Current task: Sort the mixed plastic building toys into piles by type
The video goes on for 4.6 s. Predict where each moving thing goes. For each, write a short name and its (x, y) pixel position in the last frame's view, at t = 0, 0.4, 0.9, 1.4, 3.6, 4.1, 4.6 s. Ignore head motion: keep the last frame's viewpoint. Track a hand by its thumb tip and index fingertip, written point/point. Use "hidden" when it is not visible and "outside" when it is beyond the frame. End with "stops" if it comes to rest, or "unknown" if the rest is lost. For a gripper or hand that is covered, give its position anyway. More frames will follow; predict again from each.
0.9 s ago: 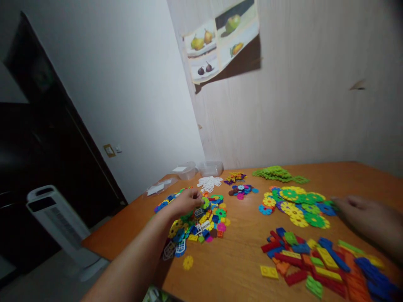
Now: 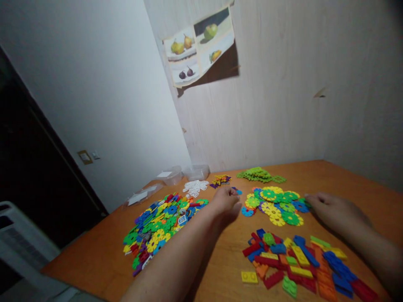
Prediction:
long red flat brick: hidden hidden (196, 205) (200, 203) (237, 267) stops
left hand: (234, 200)/(232, 199) (192, 203)/(192, 202) (191, 207)/(191, 208) (196, 209)/(196, 211) (186, 209)/(189, 205) (183, 206)/(187, 204) (179, 201)/(180, 201)

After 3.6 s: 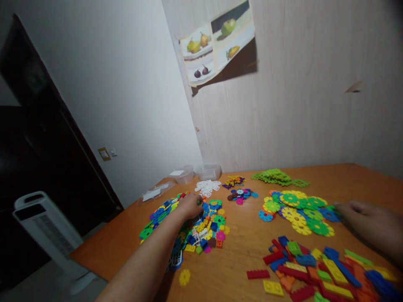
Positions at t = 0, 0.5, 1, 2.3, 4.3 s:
left hand: (199, 208)/(202, 204) (196, 205)/(200, 203) (192, 199)/(193, 200) (273, 191)/(272, 189) (185, 213)/(183, 210)

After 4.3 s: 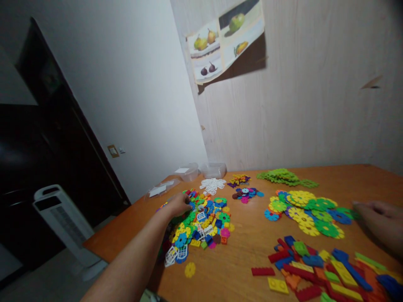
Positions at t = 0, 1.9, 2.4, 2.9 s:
blue flower disc: (191, 205) (282, 204) stops
left hand: (190, 209)/(188, 206) (205, 207)/(205, 206) (191, 220)/(189, 217) (197, 207)/(190, 207)

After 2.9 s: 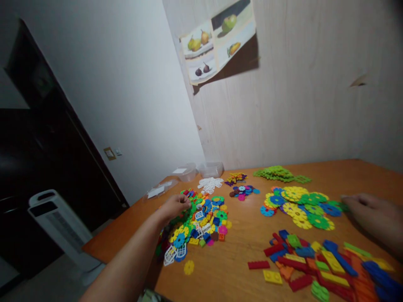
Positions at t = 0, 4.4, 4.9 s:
left hand: (195, 206)/(188, 207) (135, 209)/(145, 208) (150, 205)/(162, 207)
right hand: (341, 199)/(342, 205) (219, 205)/(224, 210) (203, 222)/(203, 217)

